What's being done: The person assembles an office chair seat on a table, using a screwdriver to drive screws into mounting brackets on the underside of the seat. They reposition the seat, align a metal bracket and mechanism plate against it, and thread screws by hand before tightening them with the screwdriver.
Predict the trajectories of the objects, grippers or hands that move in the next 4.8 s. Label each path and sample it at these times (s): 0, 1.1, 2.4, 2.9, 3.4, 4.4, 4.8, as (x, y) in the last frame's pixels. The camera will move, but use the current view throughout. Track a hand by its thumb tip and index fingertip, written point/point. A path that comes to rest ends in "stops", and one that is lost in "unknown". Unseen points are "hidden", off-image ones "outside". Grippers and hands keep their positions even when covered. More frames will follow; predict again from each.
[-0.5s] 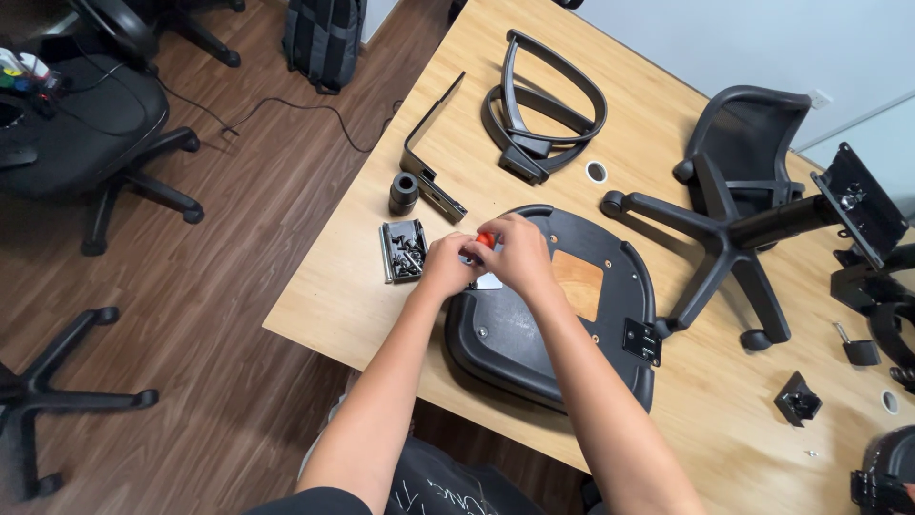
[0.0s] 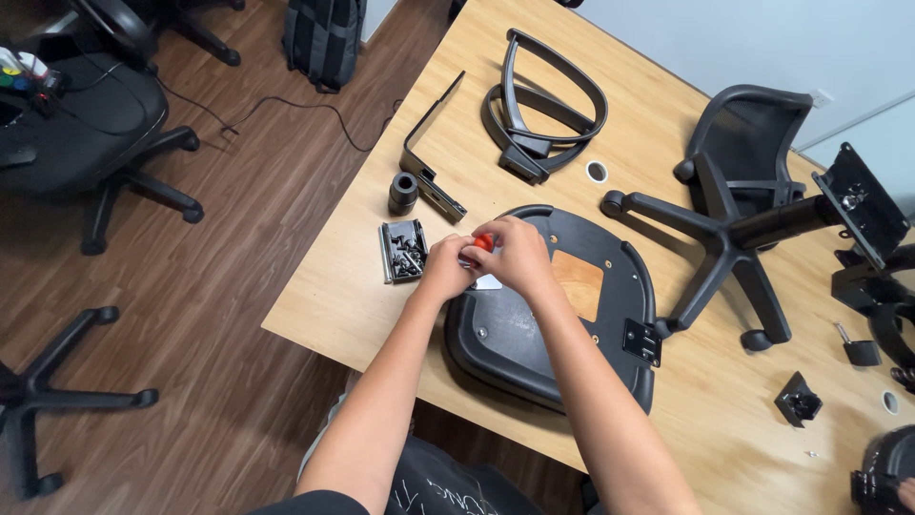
orange and blue screwdriver: (480, 245) (483, 253) (495, 255) (495, 257) (495, 259) (550, 240) (524, 254)
black metal mounting bracket: (486, 280) (486, 280) (486, 280) (486, 280) (486, 280) (479, 251) (488, 213)
left hand: (487, 266)/(481, 244) (468, 294)/(472, 273) (470, 288)/(462, 278) (412, 269)/(406, 264) (424, 271)/(417, 271) (451, 274)/(449, 265) (464, 245)/(462, 239)
right hand: (471, 250)/(479, 236) (481, 260)/(474, 227) (489, 261)/(490, 233) (488, 261)/(492, 232) (488, 264)/(493, 228) (577, 249)/(560, 251) (538, 269)/(523, 269)

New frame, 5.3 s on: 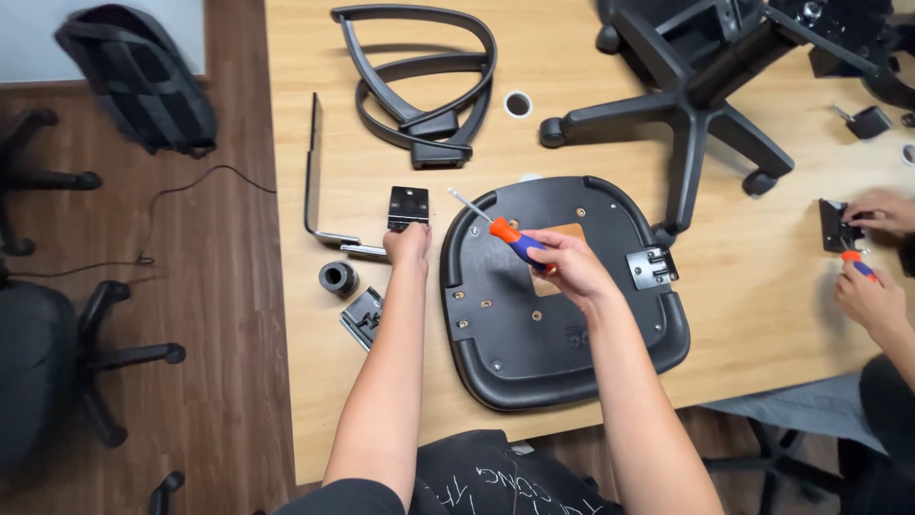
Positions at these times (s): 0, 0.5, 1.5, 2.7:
orange and blue screwdriver: (512, 237) (516, 224) (568, 210) (704, 233)
black metal mounting bracket: (409, 209) (393, 198) (383, 195) (383, 195)
left hand: (425, 227)/(419, 221) (410, 221)/(403, 217) (438, 196)/(434, 191) (644, 275)/(651, 235)
right hand: (529, 250)/(518, 236) (534, 235)/(523, 222) (594, 212)/(599, 204) (704, 235)/(707, 214)

